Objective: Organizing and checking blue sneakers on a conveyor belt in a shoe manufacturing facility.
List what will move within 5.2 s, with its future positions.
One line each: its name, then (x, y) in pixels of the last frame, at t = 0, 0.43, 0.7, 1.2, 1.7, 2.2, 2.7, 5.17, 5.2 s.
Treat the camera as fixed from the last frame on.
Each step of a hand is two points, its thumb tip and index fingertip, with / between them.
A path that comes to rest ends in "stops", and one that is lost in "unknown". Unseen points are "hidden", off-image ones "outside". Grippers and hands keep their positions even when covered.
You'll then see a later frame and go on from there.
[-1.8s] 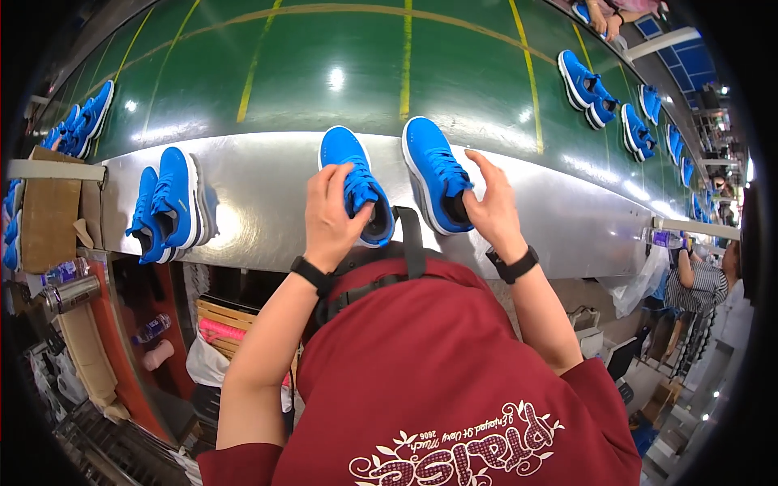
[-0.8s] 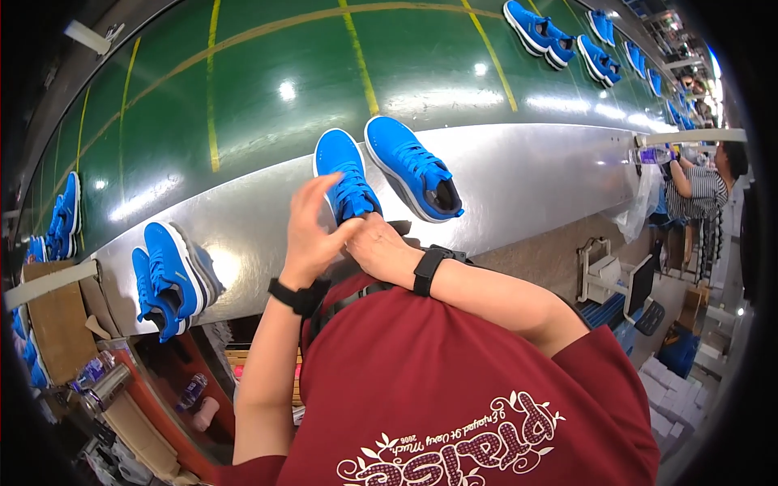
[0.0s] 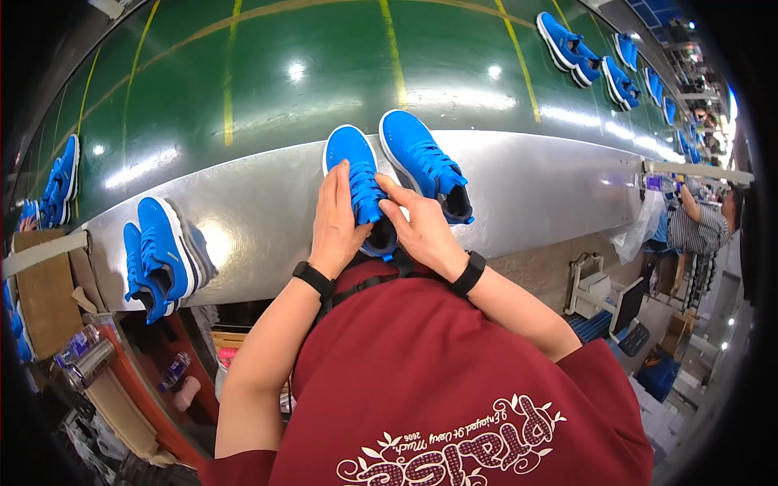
blue sneaker with white sole: (359, 188) (362, 189) (365, 188) (365, 186) (489, 167) (525, 94) (502, 30) (537, 40) (537, 40)
blue sneaker with white sole: (425, 165) (425, 165) (425, 165) (418, 169) (496, 172) (528, 100) (519, 39) (556, 40) (556, 40)
blue sneaker with white sole: (139, 270) (139, 270) (139, 270) (139, 270) (139, 270) hidden hidden (105, 264) (104, 265)
blue sneaker with white sole: (167, 252) (167, 252) (167, 252) (167, 252) (167, 252) (167, 252) (167, 252) (124, 245) (124, 246)
left hand: (368, 221)/(343, 160) (369, 224)/(357, 167) (366, 219)/(359, 171) (371, 224)/(338, 171) (475, 214)/(457, 161) (447, 201)/(432, 163) (454, 204)/(436, 167) (140, 280)/(127, 281) (137, 280)/(124, 280)
right hand: (387, 200)/(379, 177) (388, 203)/(377, 178) (390, 207)/(372, 179) (467, 227)/(461, 201) (473, 238)/(484, 212) (520, 135)/(528, 125) (501, 70)/(514, 48) (413, 183)/(411, 156) (412, 183)/(411, 156)

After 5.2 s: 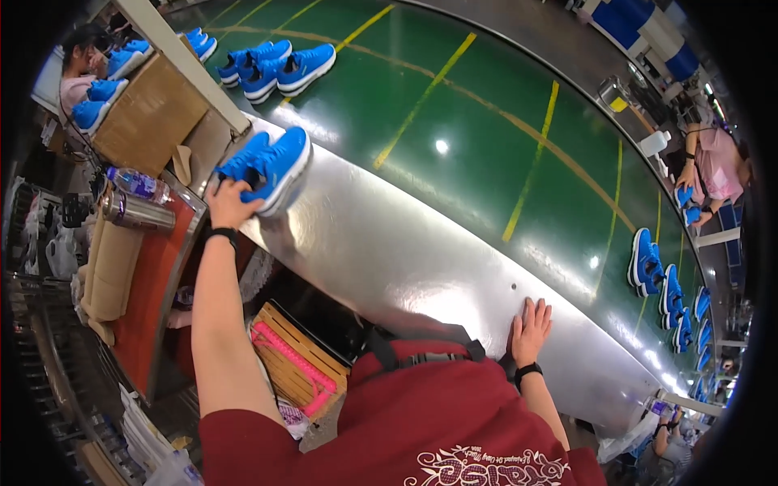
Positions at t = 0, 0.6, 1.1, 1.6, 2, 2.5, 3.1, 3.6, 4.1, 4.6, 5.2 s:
blue sneaker with white sole: (264, 79) (264, 79) (264, 79) (264, 79) (264, 79) (294, 69) (295, 76) (377, 163) (411, 228) (399, 229) (399, 229)
blue sneaker with white sole: (306, 69) (306, 69) (306, 69) (306, 69) (306, 69) (326, 68) (329, 78) (417, 178) (451, 231) (473, 268) (463, 276)
left hand: (261, 205)/(248, 192) (328, 335)/(319, 315) (344, 382)/(337, 374) (325, 374)/(327, 369) (325, 237)/(327, 216) (299, 100)/(302, 78) (307, 99)/(299, 91) (391, 210)/(382, 195) (414, 286)/(427, 266) (455, 303)/(461, 301) (433, 299)/(452, 249)
right hand: (518, 319)/(530, 300) (523, 305)/(534, 287) (520, 298)/(530, 281) (514, 303)/(525, 286) (514, 314)/(527, 297) (513, 325)/(530, 311) (506, 315)/(529, 310) (482, 280)/(498, 266) (447, 258)/(468, 232) (448, 304)/(481, 273) (470, 299)/(480, 277)

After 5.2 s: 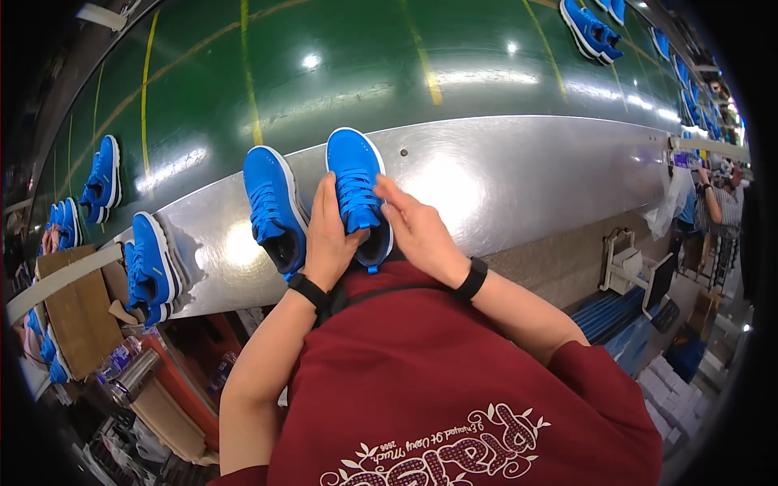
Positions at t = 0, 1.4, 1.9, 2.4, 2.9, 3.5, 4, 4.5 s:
blue sneaker with white sole: (276, 209) (276, 209) (276, 209) (276, 209) (280, 208) (287, 204) stops
blue sneaker with white sole: (359, 194) (359, 196) (359, 199) (361, 197) (376, 171) (381, 164) stops
left hand: (362, 229)/(331, 174) (347, 224)/(340, 199) (349, 217)/(352, 194) (332, 240)/(356, 210) (288, 251)/(243, 217) (313, 229)/(253, 186) (304, 224)/(261, 188) (300, 226)/(258, 192)
right hand: (387, 208)/(381, 176) (375, 231)/(384, 172) (379, 232)/(381, 176) (384, 231)/(382, 174) (386, 184)/(373, 135) (291, 221)/(291, 197) (297, 203)/(289, 182) (295, 205)/(289, 180)

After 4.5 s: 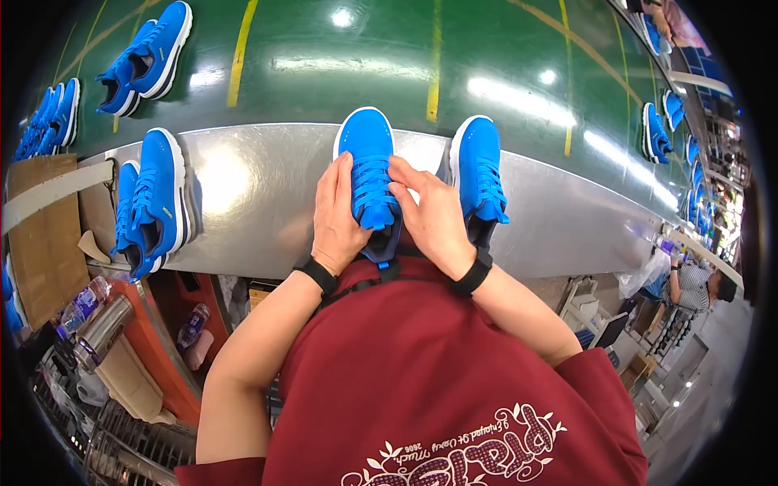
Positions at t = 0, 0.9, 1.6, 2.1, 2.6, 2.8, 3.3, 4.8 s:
blue sneaker with white sole: (370, 182) (371, 179) (374, 185) (381, 194) (373, 195) (374, 197) (376, 196) (640, 117)
blue sneaker with white sole: (479, 180) (479, 180) (479, 180) (479, 180) (479, 180) (479, 180) (479, 180) (649, 125)
left hand: (373, 205)/(347, 154) (380, 214)/(352, 153) (364, 220)/(370, 199) (363, 216)/(362, 186) (359, 204)/(362, 186) (360, 207)/(370, 191) (364, 192)/(340, 153) (508, 223)/(486, 166)
right hand: (393, 187)/(394, 157) (401, 173)/(393, 137) (406, 231)/(422, 182) (392, 211)/(406, 155) (395, 215)/(397, 159) (393, 219)/(395, 162) (393, 216)/(400, 161) (612, 128)/(622, 126)

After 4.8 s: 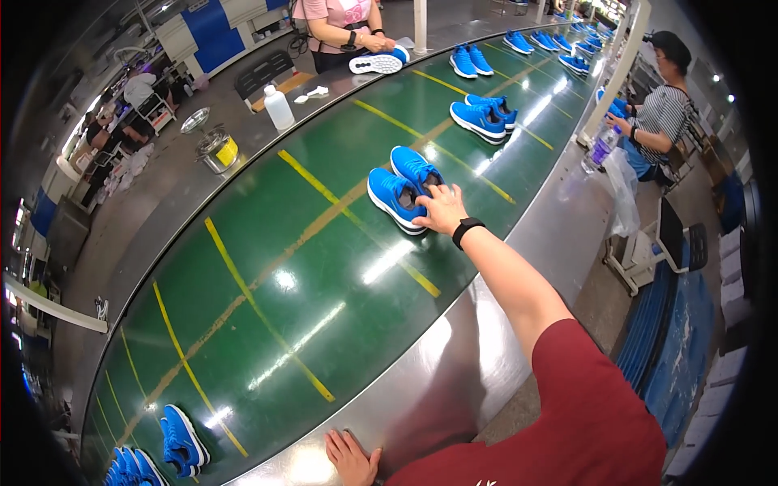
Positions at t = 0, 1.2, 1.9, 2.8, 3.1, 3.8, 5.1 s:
blue sneaker with white sole: (395, 200) (387, 255) stops
blue sneaker with white sole: (418, 174) (412, 218) stops
blue sneaker with white sole: (173, 447) (173, 447) (184, 449) (207, 469) outside outside outside
blue sneaker with white sole: (187, 439) (187, 439) (204, 414) (230, 430) (278, 454) (321, 461) (329, 463)
left hand: (387, 445)/(343, 424) (389, 428)/(365, 409) (225, 451)/(200, 442) (243, 454)/(231, 448) outside/(293, 480) outside/(297, 480) outside
right hand: (415, 226)/(421, 204) (407, 425)/(391, 408) (411, 413)/(401, 393) (400, 411)/(393, 389) (362, 437)/(355, 415) (351, 469)/(326, 447) (348, 482)/(333, 453)

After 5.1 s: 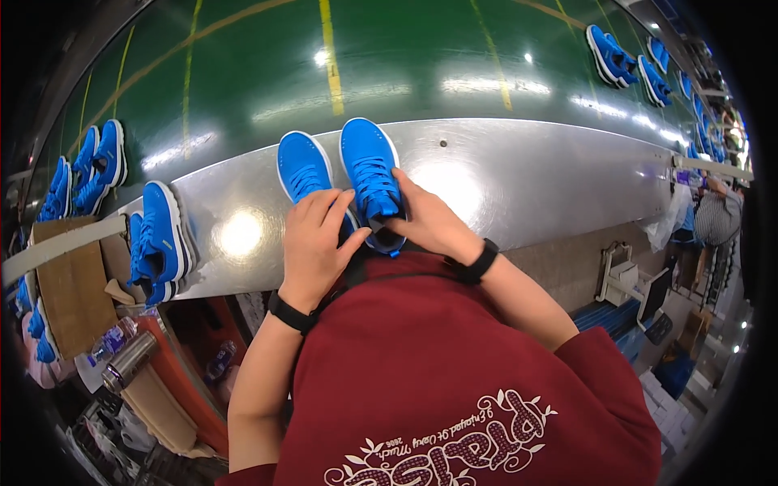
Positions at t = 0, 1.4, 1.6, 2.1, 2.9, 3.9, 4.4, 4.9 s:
blue sneaker with white sole: (306, 176) (306, 176) (297, 198) (319, 165) (329, 163) (326, 146) (318, 171) (319, 172)
blue sneaker with white sole: (373, 182) (369, 181) (369, 180) (391, 144) (391, 144) (392, 144) (381, 166) (381, 166)
left hand: (360, 230)/(350, 192) (277, 219)/(269, 200) (287, 214)/(280, 196) (353, 197)/(347, 172) (331, 193)/(326, 171) (351, 174)/(357, 152) (358, 208)/(318, 151) (342, 201)/(317, 151)
right hand: (391, 214)/(402, 165) (406, 236)/(397, 219) (384, 255)/(370, 226) (377, 237)/(375, 193) (375, 231)/(382, 206) (370, 228)/(380, 203) (387, 184)/(377, 164) (356, 180)/(352, 162)

